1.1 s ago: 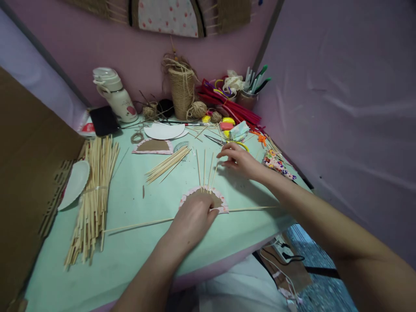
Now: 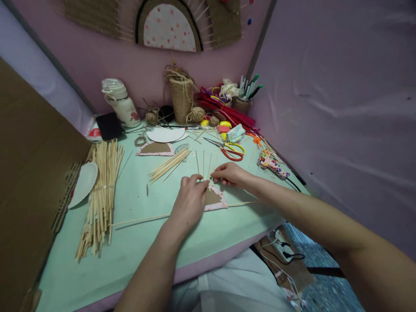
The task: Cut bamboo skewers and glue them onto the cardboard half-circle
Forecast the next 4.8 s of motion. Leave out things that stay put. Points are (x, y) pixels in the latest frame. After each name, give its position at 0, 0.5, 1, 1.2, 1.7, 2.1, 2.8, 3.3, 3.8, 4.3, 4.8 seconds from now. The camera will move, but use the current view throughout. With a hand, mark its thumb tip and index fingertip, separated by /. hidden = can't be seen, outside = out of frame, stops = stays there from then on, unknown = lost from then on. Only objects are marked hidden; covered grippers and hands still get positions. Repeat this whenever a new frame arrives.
left hand: (202, 189)/(210, 184) (198, 188)/(207, 185) (207, 204)/(214, 206) (207, 209)/(211, 208) (206, 210)/(211, 208) (206, 206)/(211, 207) (217, 206)/(223, 211) (200, 198)/(207, 197) (204, 201)/(211, 201) stops
right hand: (209, 176)/(214, 178) (208, 178)/(216, 181) (208, 179)/(214, 180) (208, 179)/(215, 180) (209, 179)/(214, 180) (212, 179)/(215, 178) (217, 173)/(215, 172) (214, 176)/(212, 176) stops

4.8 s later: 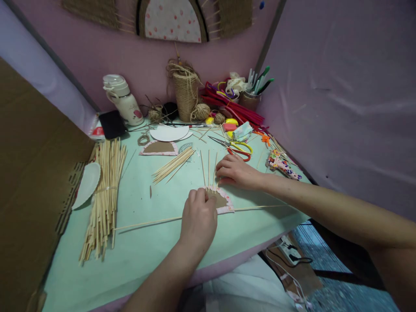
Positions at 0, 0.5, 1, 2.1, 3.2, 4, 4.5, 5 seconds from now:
short bamboo skewer: hidden hidden hidden (172, 167) (257, 212) (250, 220) (269, 235) (252, 222)
left hand: (208, 205)/(215, 205) (209, 204)/(216, 205) (203, 199)/(210, 187) (215, 205)/(220, 205) (232, 213)/(231, 217) (231, 223)/(232, 227) (239, 240)/(238, 242) (209, 203)/(213, 208)
right hand: (218, 181)/(218, 178) (222, 170)/(224, 173) (235, 165)/(235, 165) (181, 166)/(185, 167) (241, 177)/(238, 170) (219, 179)/(218, 176) (227, 195)/(221, 195) (237, 175)/(234, 176)

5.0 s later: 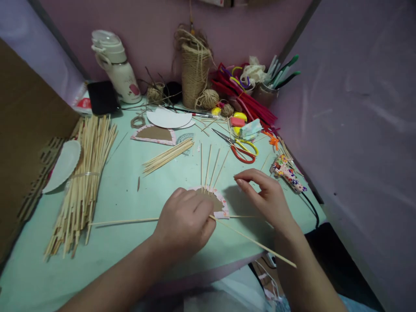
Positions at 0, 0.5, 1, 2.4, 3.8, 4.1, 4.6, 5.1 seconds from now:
short bamboo skewer: (252, 241) (242, 223) (240, 220) stops
left hand: (204, 210)/(207, 215) (205, 203)/(213, 198) (206, 202)/(214, 197) (208, 200)/(214, 196) (207, 203)/(213, 198) stops
right hand: (240, 181)/(236, 181) (230, 179)/(226, 179) (230, 180)/(226, 182) (220, 189)/(216, 185) (219, 191)/(214, 190) stops

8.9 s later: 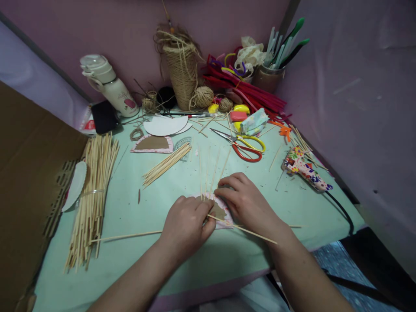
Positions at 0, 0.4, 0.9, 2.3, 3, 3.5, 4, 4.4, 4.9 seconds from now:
short bamboo skewer: (242, 229) (242, 229) (242, 228) (247, 235) (190, 195) (187, 196) (186, 176) (177, 192) (179, 190)
colorful patterned hot glue gun: (306, 170) (306, 170) (306, 170) (307, 167) (311, 161) (380, 203) (276, 223) (243, 211) (236, 206)
left hand: (209, 214)/(214, 205) (209, 214)/(214, 206) (209, 215)/(213, 206) (202, 229)/(213, 227) (194, 211)/(200, 191) (193, 208)/(196, 185) (200, 201)/(204, 191) (181, 191)/(186, 188) (186, 191)/(187, 190)
right hand: (218, 198)/(214, 198) (218, 198)/(213, 197) (219, 198)/(212, 196) (316, 173)/(314, 163) (318, 174)/(318, 157) (378, 236)/(362, 218) (266, 257)/(269, 246) (234, 230)/(256, 247) (226, 224)/(246, 238)

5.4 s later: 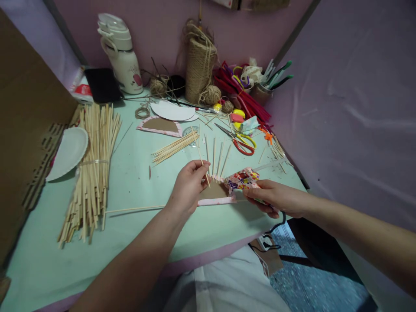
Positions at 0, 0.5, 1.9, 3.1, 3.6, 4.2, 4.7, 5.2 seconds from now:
short bamboo skewer: (202, 161) (203, 162) (205, 163) (206, 164) (206, 163) (213, 163) (228, 181) (236, 171)
colorful patterned hot glue gun: (244, 181) (243, 181) (244, 179) (244, 178) (273, 165) (279, 160) (291, 167) (291, 167)
left hand: (213, 164)/(208, 166) (213, 164)/(209, 167) (213, 166)/(211, 169) (213, 166)/(211, 170) (217, 165)/(212, 169) (224, 168)/(213, 165) (230, 191)/(226, 191) (216, 183)/(217, 187)
right hand: (239, 190)/(254, 201) (240, 190)/(256, 200) (240, 187)/(254, 198) (239, 186)/(255, 194) (268, 172)/(272, 172) (277, 167)/(284, 157) (236, 192)/(221, 185) (240, 165)/(236, 169)

